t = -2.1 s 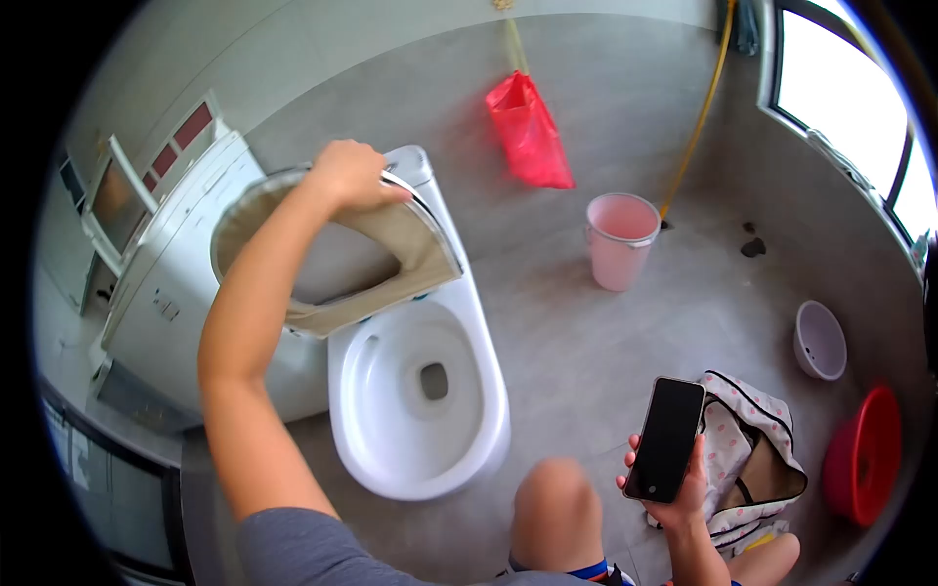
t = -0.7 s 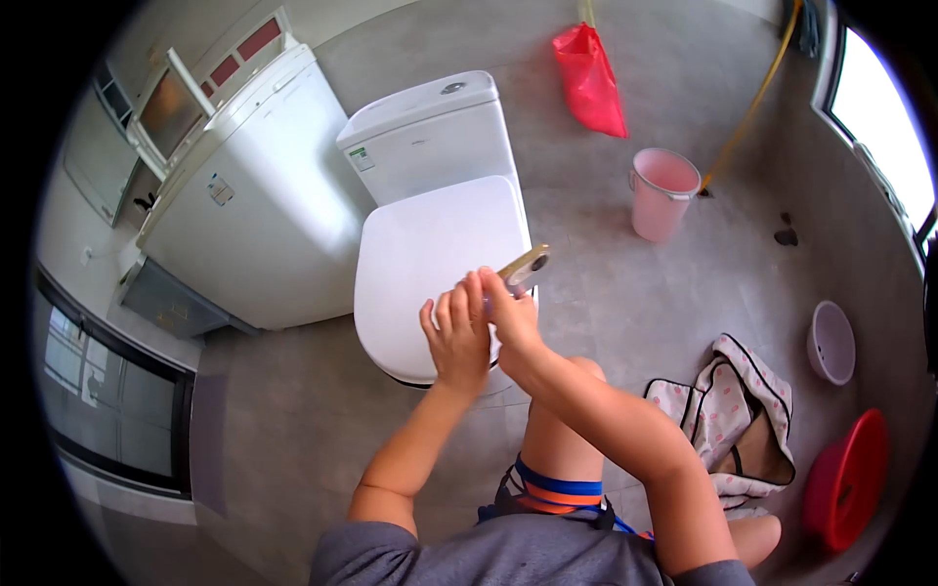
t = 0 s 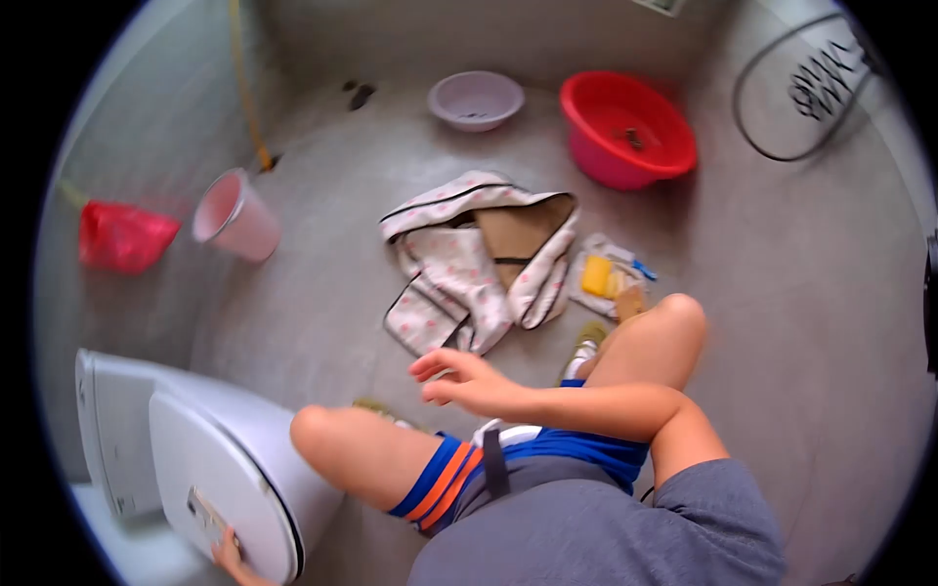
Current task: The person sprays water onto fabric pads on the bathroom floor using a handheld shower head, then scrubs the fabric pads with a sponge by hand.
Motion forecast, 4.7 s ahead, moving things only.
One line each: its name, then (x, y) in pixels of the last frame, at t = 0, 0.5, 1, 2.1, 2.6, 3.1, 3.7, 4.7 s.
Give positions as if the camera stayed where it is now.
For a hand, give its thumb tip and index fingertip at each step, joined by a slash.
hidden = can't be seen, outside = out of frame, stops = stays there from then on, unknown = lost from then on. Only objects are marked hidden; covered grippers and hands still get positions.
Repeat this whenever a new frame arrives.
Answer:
dark gray handheld shower head: hidden hidden hidden hidden hidden hidden outside (425, 244)

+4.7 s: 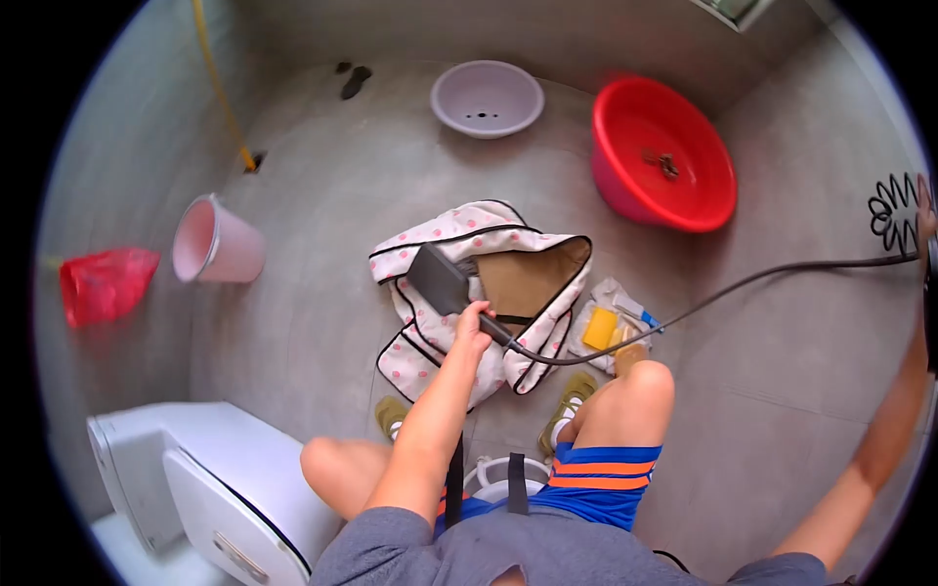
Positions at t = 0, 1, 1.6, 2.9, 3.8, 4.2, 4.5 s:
dark gray handheld shower head: (441, 281) (546, 243) (522, 224) (535, 192) (442, 238) (422, 239) (419, 232)
large pink-dotted fabric cover: (528, 286) (528, 286) (528, 286) (528, 286) (534, 270) (522, 238) (500, 232)
small pink-dotted fabric cover with flap: (418, 315) (431, 302) (434, 306) (335, 178) (327, 267) stops
left hand: (486, 298)/(483, 302) (506, 344)/(470, 330) (399, 275)/(404, 287) (271, 223)/(258, 229) (566, 341)/(539, 299) (505, 215)/(503, 212) (364, 231)/(366, 208)

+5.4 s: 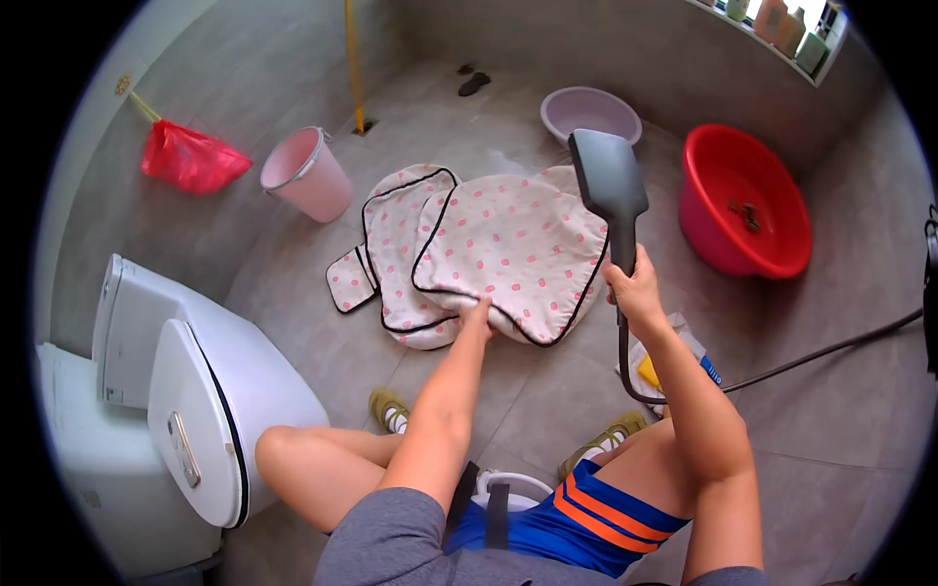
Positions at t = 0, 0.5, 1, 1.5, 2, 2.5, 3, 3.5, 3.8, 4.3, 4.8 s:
dark gray handheld shower head: (610, 179) (697, 121) (625, 139) (561, 186) (374, 232) (341, 215) (383, 192) (437, 203) (491, 180) (566, 156) (560, 135)
large pink-dotted fabric cover: (513, 252) (531, 76) (504, 251) (494, 261) (457, 272) (490, 236) (499, 241) (560, 251) (572, 222) (555, 253) (538, 251)
left hand: (484, 291)/(467, 293) outside (554, 348)/(554, 351) (461, 330)/(464, 331) (446, 289)/(446, 289) (396, 253)/(400, 258) (429, 235)/(433, 241) (480, 250)/(476, 255) (525, 237)/(509, 231) (474, 200)/(469, 207) (437, 153)/(431, 145)
right hand: (604, 264)/(613, 253) (659, 204)/(667, 198) (620, 236)/(628, 222) (568, 283)/(579, 263) (426, 328)/(426, 277) (533, 226)/(543, 209) (565, 227)/(574, 230) (616, 234)/(624, 222) (506, 210)/(519, 192) (569, 184)/(578, 171) (561, 165)/(572, 150)

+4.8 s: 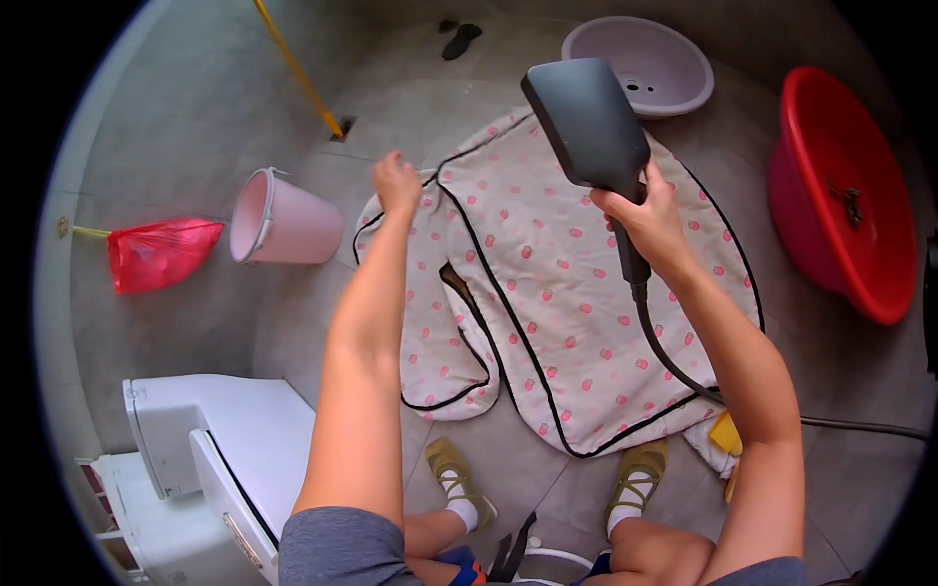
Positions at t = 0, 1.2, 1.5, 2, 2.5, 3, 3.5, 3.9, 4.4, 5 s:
dark gray handheld shower head: (589, 127) (464, 235) (388, 274) (372, 321) (353, 308) (370, 240) (311, 268) (282, 253) (339, 276) (351, 281)
small pink-dotted fabric cover with flap: (432, 315) (409, 317) (400, 323) (387, 285) (386, 278) (387, 283) (394, 296) (374, 287) (425, 264) (412, 274)
left hand: (413, 168)/(402, 157) (491, 378)/(473, 339) (493, 407)/(482, 367) (390, 308)/(392, 298) (414, 316)/(399, 297) (433, 331)/(435, 333) (360, 355)/(347, 362) (345, 291)/(360, 278) (425, 303)/(420, 297) (408, 305)/(414, 301)
right hand: (599, 194)/(615, 152) (486, 290)/(499, 271) (413, 329)/(425, 314) (389, 365)/(405, 353) (371, 347)/(382, 325) (381, 280)/(401, 260) (332, 306)/(343, 288) (310, 296)/(325, 280) (359, 316)/(373, 295) (365, 313)/(381, 299)

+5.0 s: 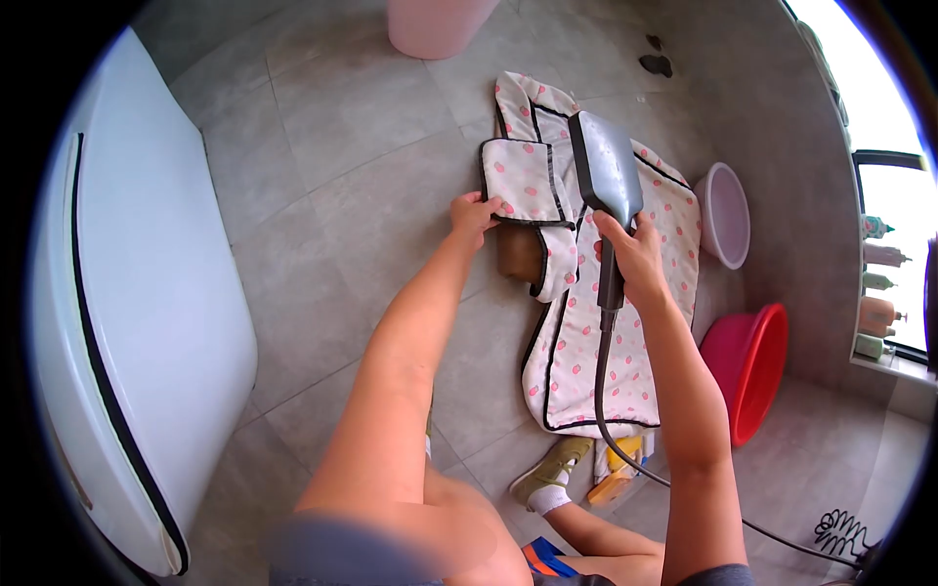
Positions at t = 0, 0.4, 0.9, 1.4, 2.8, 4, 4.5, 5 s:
dark gray handheld shower head: (607, 170) (605, 159) (650, 95) (676, 100) (616, 175) (646, 146) (662, 141) (738, 236)
small pink-dotted fabric cover with flap: (533, 179) (531, 176) (534, 169) (491, 177) (444, 187) (470, 214) (489, 186) (474, 184)
left hand: (502, 198)/(490, 193) (499, 203)/(485, 194) (554, 244)/(566, 215) (397, 225)/(402, 210) (439, 266)/(441, 233) (472, 231)/(467, 208) (474, 131)/(480, 121) (479, 222)/(468, 211)
right hand: (600, 212)/(609, 214) (601, 202)/(613, 202) (629, 134)/(639, 141) (650, 141)/(663, 144) (590, 229)/(610, 217) (624, 187)/(630, 188) (642, 180)/(646, 181) (714, 267)/(719, 266)

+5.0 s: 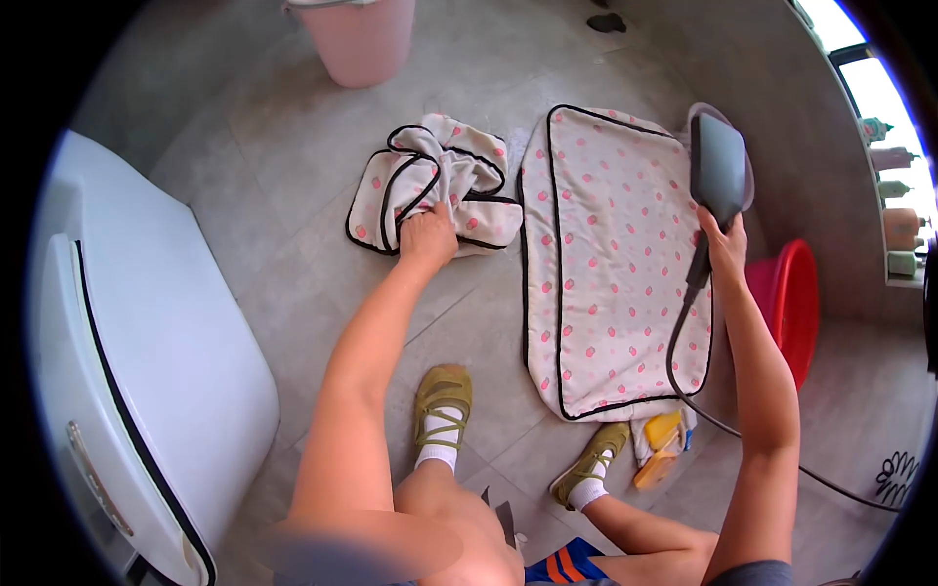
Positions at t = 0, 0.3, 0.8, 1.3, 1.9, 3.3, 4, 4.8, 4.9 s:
dark gray handheld shower head: (718, 168) (748, 248) (737, 256) (734, 260) (751, 272) (745, 203) (746, 222) (669, 251) (658, 252)
large pink-dotted fabric cover: (616, 264) (616, 264) (623, 276) (590, 247) (598, 241) (560, 225) (604, 236) (608, 195) (610, 197)
left hand: (448, 225)/(436, 218) (503, 264)/(499, 225) (573, 248)/(568, 221) (568, 235)/(574, 203) (654, 312)/(646, 291) (568, 330)/(578, 300) (656, 243)/(668, 216) (579, 232)/(575, 229) (576, 232)/(572, 220)
right hand: (700, 210)/(709, 208) (730, 283)/(734, 281) (723, 288)/(724, 285) (723, 293)/(723, 283) (737, 297)/(734, 295) (733, 226)/(730, 224) (732, 261)/(734, 242) (671, 305)/(671, 266) (662, 303)/(665, 266)

